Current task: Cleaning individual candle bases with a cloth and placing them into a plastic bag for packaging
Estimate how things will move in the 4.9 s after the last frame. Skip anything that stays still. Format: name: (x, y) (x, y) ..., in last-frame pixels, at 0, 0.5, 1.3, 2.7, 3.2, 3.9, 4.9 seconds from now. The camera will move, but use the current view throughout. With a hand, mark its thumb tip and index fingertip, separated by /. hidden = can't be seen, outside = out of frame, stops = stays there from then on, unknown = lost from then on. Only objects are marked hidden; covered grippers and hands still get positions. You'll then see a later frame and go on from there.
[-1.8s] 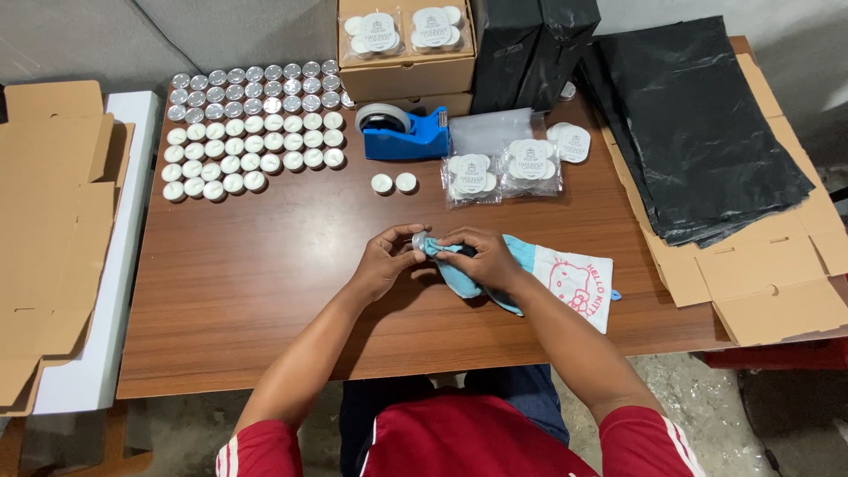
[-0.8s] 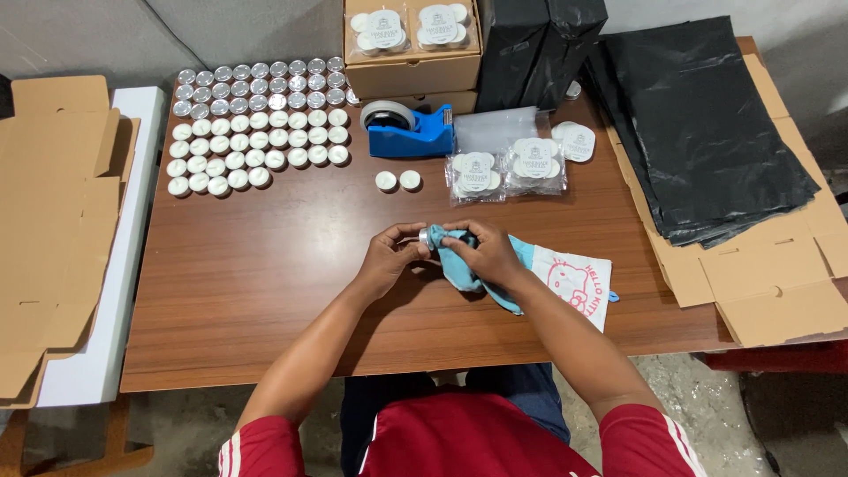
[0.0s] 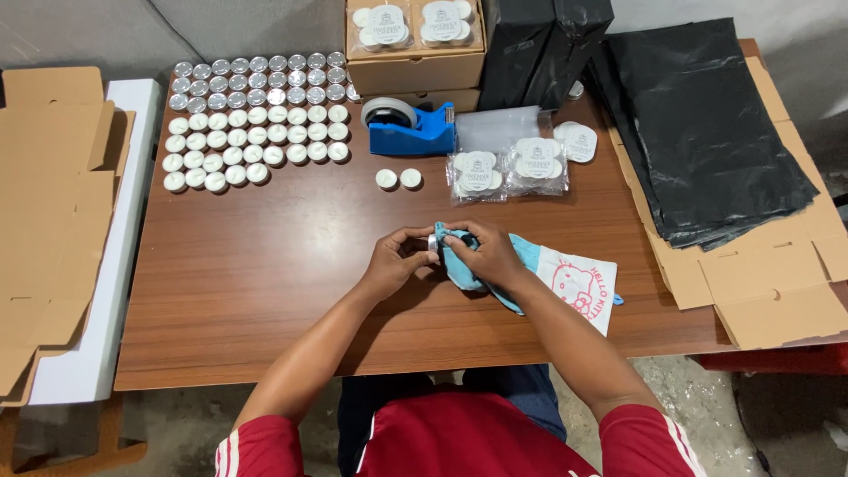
white tealight candle: (432, 244) (427, 244) (427, 242) (423, 244) (396, 213) (364, 181) (364, 182)
white tealight candle: (257, 172) (257, 172) (257, 172) (257, 172) (257, 172) (257, 172) (298, 203)
blue and white Hello Kitty cloth: (534, 272) (531, 271) (533, 270) (533, 270) (548, 272) (554, 271) (555, 268)
left hand: (437, 255)/(433, 227) (430, 250)/(427, 223) (433, 256)/(427, 234) (436, 260)/(428, 229) (404, 225)/(394, 204) (372, 193)/(356, 172) (306, 211)/(294, 204)
right hand: (447, 236)/(443, 225) (447, 247)/(438, 239) (449, 242)/(442, 232) (445, 250)/(437, 239) (463, 240)/(457, 230) (468, 238)/(461, 227) (464, 256)/(465, 237)

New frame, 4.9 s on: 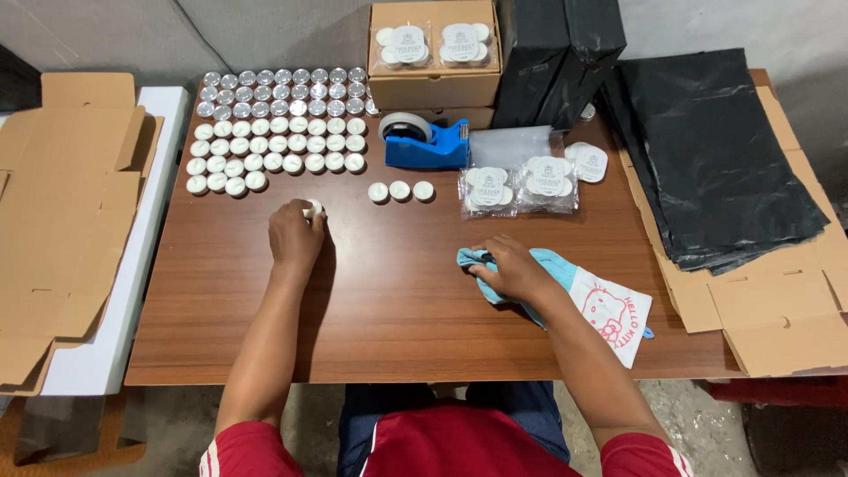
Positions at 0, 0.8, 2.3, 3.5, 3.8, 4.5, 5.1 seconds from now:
white tealight candle: (313, 209) (445, 256) (445, 254) (446, 255) stops
left hand: (320, 218)/(308, 211) (441, 262)/(444, 240) (445, 268)/(446, 243) (444, 263)/(447, 243) (445, 265)/(447, 243) (449, 271)/(448, 245) (451, 273)/(445, 248)
right hand: (472, 268)/(474, 250) (467, 248)/(469, 237) (462, 256)/(461, 246) (462, 267)/(458, 255) (458, 271)/(457, 257) (461, 259)/(456, 249) (461, 260)/(456, 248)

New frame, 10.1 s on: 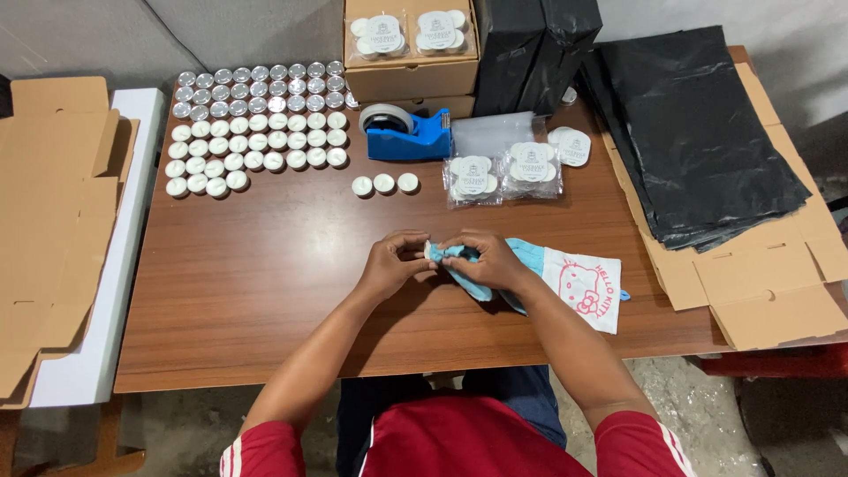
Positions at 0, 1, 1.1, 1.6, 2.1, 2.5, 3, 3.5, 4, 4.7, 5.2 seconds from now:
left hand: (436, 266)/(427, 235) (433, 258)/(435, 234) (432, 256)/(436, 233) (432, 256)/(433, 231) (428, 255)/(427, 233) (434, 261)/(431, 238) (433, 253)/(438, 232) (437, 262)/(435, 236) (429, 243)/(441, 246) (439, 267)/(431, 238) (439, 262)/(436, 238)

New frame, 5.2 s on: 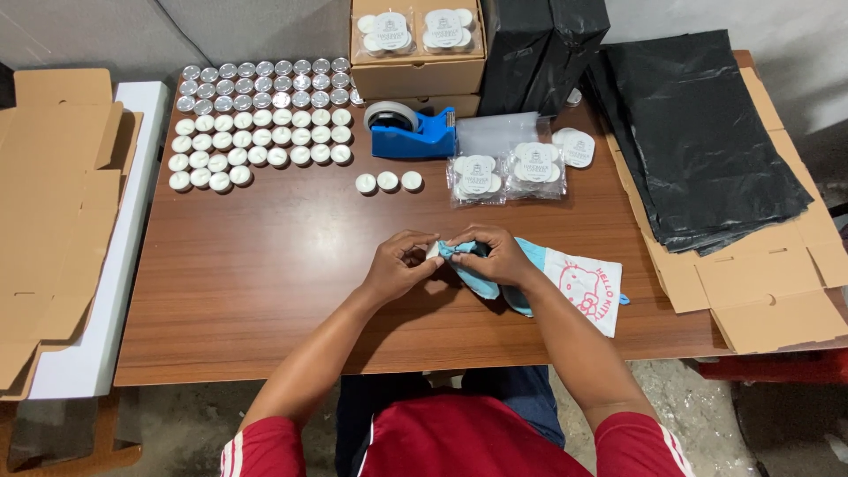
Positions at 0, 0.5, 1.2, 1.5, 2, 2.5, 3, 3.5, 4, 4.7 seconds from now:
white tealight candle: (435, 250) (432, 250) (434, 249) (433, 248) (432, 245) (432, 243) (432, 243) (430, 241) (434, 240) (429, 189)
blue and white Hello Kitty cloth: (541, 270) (544, 271) (541, 270) (540, 268) (542, 270) (540, 269) (543, 271) (542, 269) (547, 271) (576, 274)
left hand: (441, 260)/(439, 236) (441, 263)/(432, 233) (439, 259)/(435, 234) (441, 266)/(432, 235) (439, 264)/(434, 233) (438, 261)/(430, 231) (437, 261)/(431, 231) (435, 256)/(428, 230) (439, 256)/(434, 228) (437, 198)/(427, 183)
right hand: (454, 252)/(446, 240) (452, 247)/(445, 236) (449, 250)/(441, 239) (447, 245)/(442, 233) (450, 241)/(445, 232) (447, 254)/(444, 242) (448, 245)/(444, 235) (450, 252)/(442, 242) (451, 243)/(445, 230) (478, 258)/(475, 246)

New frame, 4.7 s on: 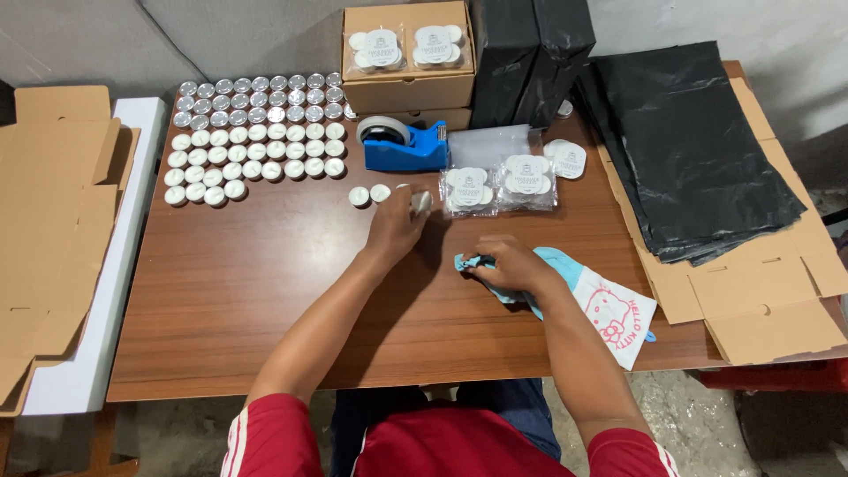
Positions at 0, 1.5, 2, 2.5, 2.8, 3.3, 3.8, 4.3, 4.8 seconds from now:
white tealight candle: (421, 201) (425, 197) (425, 197) (425, 197) (425, 197) (425, 197) (425, 197) (423, 191) (415, 230)
blue and white Hello Kitty cloth: (567, 285) (543, 296) stops
clear plastic bag: hidden (509, 167) (583, 150) (483, 249) (411, 288) (402, 269) (399, 260) (388, 251) (387, 253)
left hand: (430, 209)/(420, 195) (376, 248)/(370, 245) (370, 245)/(370, 244) (373, 246)/(372, 242) (403, 264)/(399, 242) (390, 253)/(390, 253) (405, 290)/(385, 231) (397, 288)/(368, 225) (398, 292)/(369, 223)
right hand: (471, 269)/(469, 257) (553, 157)/(554, 154) (637, 146)/(637, 144) (528, 216)/(526, 215) (432, 250)/(431, 248) (426, 265)/(427, 249) (415, 259)/(401, 232) (422, 204)/(426, 182) (418, 243)/(420, 213)

